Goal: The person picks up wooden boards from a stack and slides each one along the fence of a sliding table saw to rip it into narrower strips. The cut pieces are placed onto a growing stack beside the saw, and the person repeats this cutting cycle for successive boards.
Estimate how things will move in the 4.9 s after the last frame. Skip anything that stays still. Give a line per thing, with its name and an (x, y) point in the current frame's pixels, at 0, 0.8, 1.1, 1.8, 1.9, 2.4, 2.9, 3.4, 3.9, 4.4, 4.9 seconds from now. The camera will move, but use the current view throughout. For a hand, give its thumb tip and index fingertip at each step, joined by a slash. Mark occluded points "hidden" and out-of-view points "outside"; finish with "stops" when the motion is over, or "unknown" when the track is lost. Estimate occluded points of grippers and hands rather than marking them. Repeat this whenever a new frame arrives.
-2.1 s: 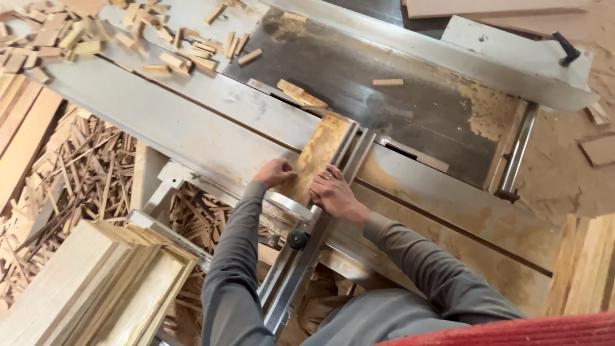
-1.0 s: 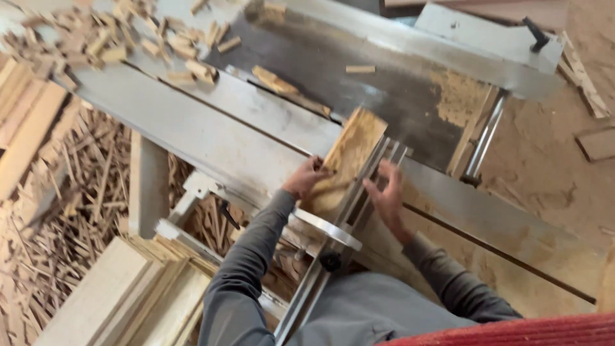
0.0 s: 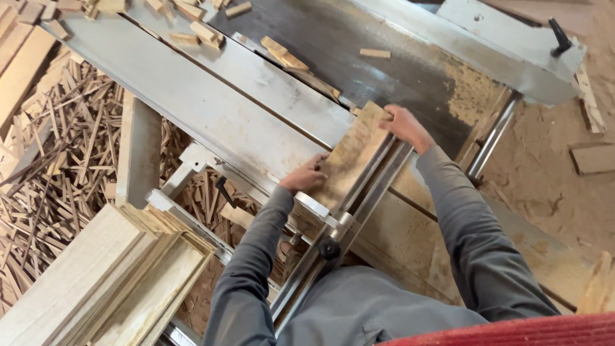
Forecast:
yellowish wooden board: (351, 157) (359, 155) (358, 153) (351, 162) (347, 163) (341, 164) (340, 162) (342, 161) (347, 161) stops
small wood offcut: hidden (362, 110) (368, 90) (387, 36) stops
left hand: (327, 178)/(334, 152) (336, 190)/(339, 158) (334, 190)/(339, 156) (325, 184)/(329, 158) (324, 185)/(325, 159) (322, 177)/(321, 163) (327, 174)/(319, 166) (336, 163)/(325, 158) (333, 171)/(321, 166) (332, 172)/(322, 170) (335, 176)/(324, 171)
right hand: (375, 122)/(383, 107) (363, 106)/(378, 107) (362, 109)/(375, 106) (369, 107)/(374, 108) (365, 124)/(371, 116) (362, 131)/(369, 117) (360, 134)/(371, 118) (363, 120)/(375, 117) (366, 121)/(375, 118) (343, 172)/(348, 167) (341, 184)/(342, 179)

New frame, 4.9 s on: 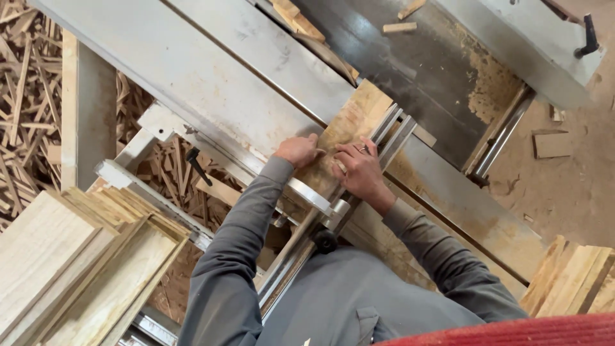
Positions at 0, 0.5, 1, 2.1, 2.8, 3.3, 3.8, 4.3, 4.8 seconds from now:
yellowish wooden board: (344, 137) (344, 139) (343, 141) (348, 136) (367, 59) (127, 303) (118, 277) (127, 273) (124, 272)
sliding saw table with crosscut fence: (309, 125) (313, 125) (310, 128) (310, 122) (324, 123) (317, 126) stops
short stack of cut boards: (123, 286) (123, 286) (123, 286) (123, 286) (123, 286) (123, 286) (123, 286) (143, 286) (141, 278)
left hand: (323, 151)/(310, 144) (319, 148)/(306, 141) (322, 144)/(309, 136) (327, 159)/(314, 136) (324, 106)/(326, 86) (148, 303)/(130, 295) (127, 295)/(101, 278) (127, 321)/(52, 338) (128, 325)/(55, 335)
right hand: (334, 164)/(337, 159) (333, 161)/(338, 157) (336, 167)/(343, 170) (339, 164)/(345, 166) (348, 147)/(351, 150) (351, 155)/(352, 155) (330, 248)/(333, 241) (190, 229)/(170, 185) (187, 229)/(164, 189)

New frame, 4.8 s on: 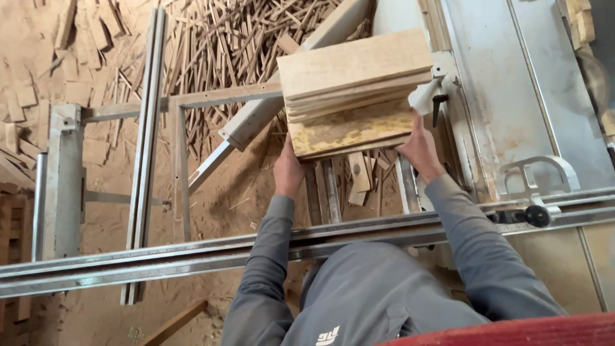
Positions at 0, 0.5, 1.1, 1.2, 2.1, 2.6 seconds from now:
yellowish wooden board: (352, 130) (408, 126) stops
short stack of cut boards: (353, 143) (398, 143) stops
left hand: (316, 163)/(290, 129) (302, 178)/(279, 144) (432, 263)/(454, 264) (439, 265)/(461, 267) (462, 239)/(477, 235) (582, 279)/outside
right hand: (391, 143)/(413, 105) (400, 179)/(433, 146) outside outside outside (574, 329)/(560, 309)

